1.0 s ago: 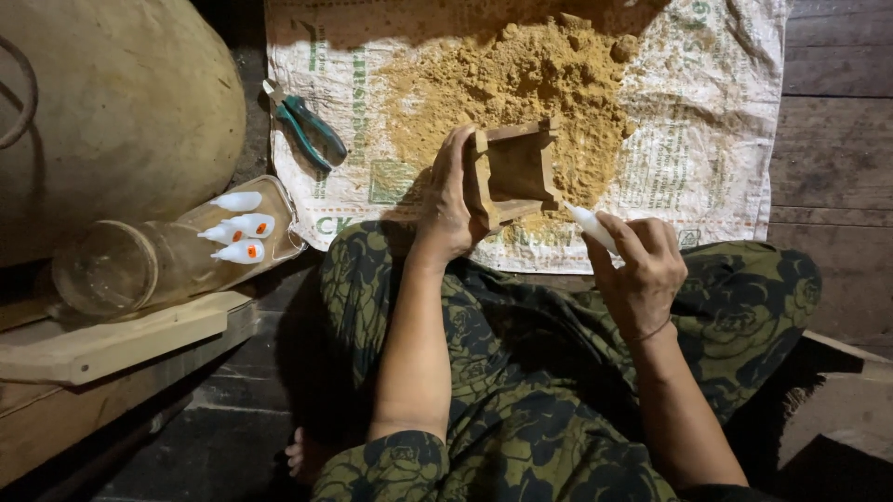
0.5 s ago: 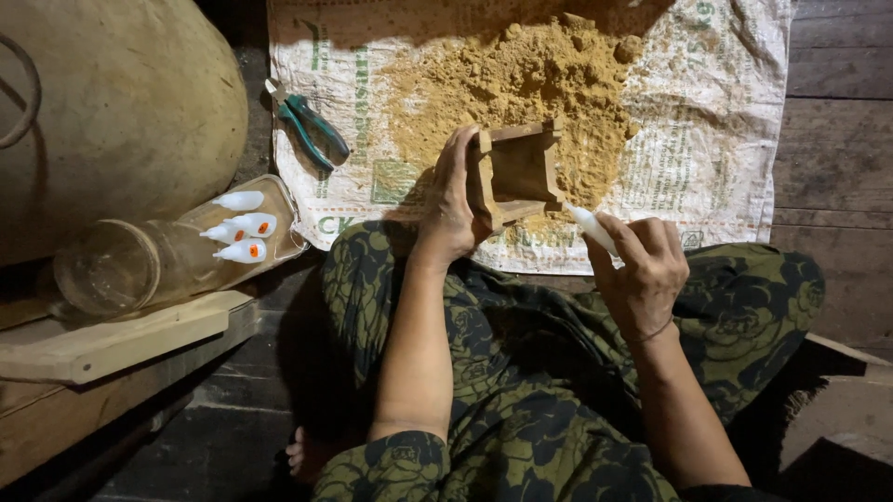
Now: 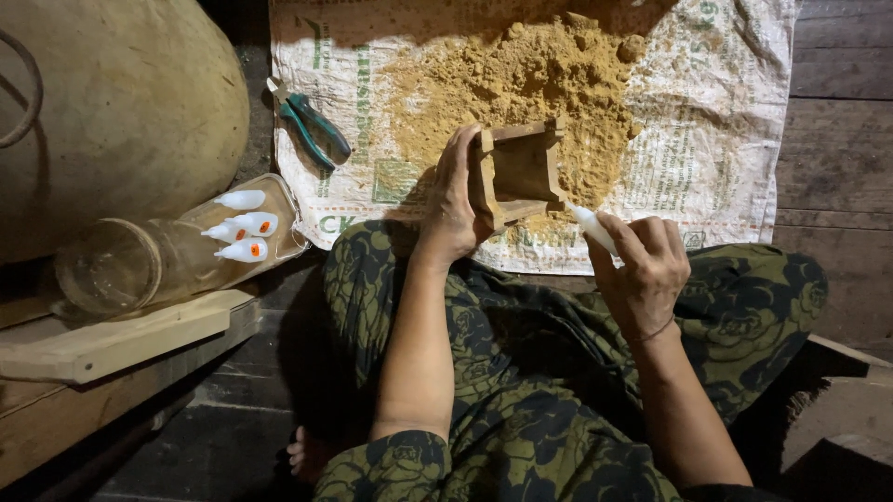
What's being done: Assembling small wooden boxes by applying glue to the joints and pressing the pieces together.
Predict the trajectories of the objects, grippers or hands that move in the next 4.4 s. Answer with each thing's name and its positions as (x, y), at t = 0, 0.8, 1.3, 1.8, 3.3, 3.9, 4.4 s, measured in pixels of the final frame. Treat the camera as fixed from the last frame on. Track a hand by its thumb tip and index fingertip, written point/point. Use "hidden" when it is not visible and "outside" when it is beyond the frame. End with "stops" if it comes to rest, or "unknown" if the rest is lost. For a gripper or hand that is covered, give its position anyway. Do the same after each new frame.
small wooden box: (515, 174) (515, 177) (517, 176) (515, 176) (516, 177) (506, 165) (498, 157)
small white glue bottle: (596, 229) (595, 230) (592, 230) (595, 230) (602, 229) (555, 227) (533, 245)
left hand: (500, 207)/(470, 130) (504, 212)/(472, 127) (502, 211)/(473, 127) (505, 215)/(474, 125) (512, 217)/(473, 125) (516, 225)/(459, 124) (515, 208)/(450, 119)
right hand: (592, 226)/(599, 216) (592, 228)/(598, 221) (591, 227)/(597, 222) (593, 227)/(600, 222) (600, 227)/(609, 221) (542, 236)/(560, 223) (552, 280)/(543, 236)

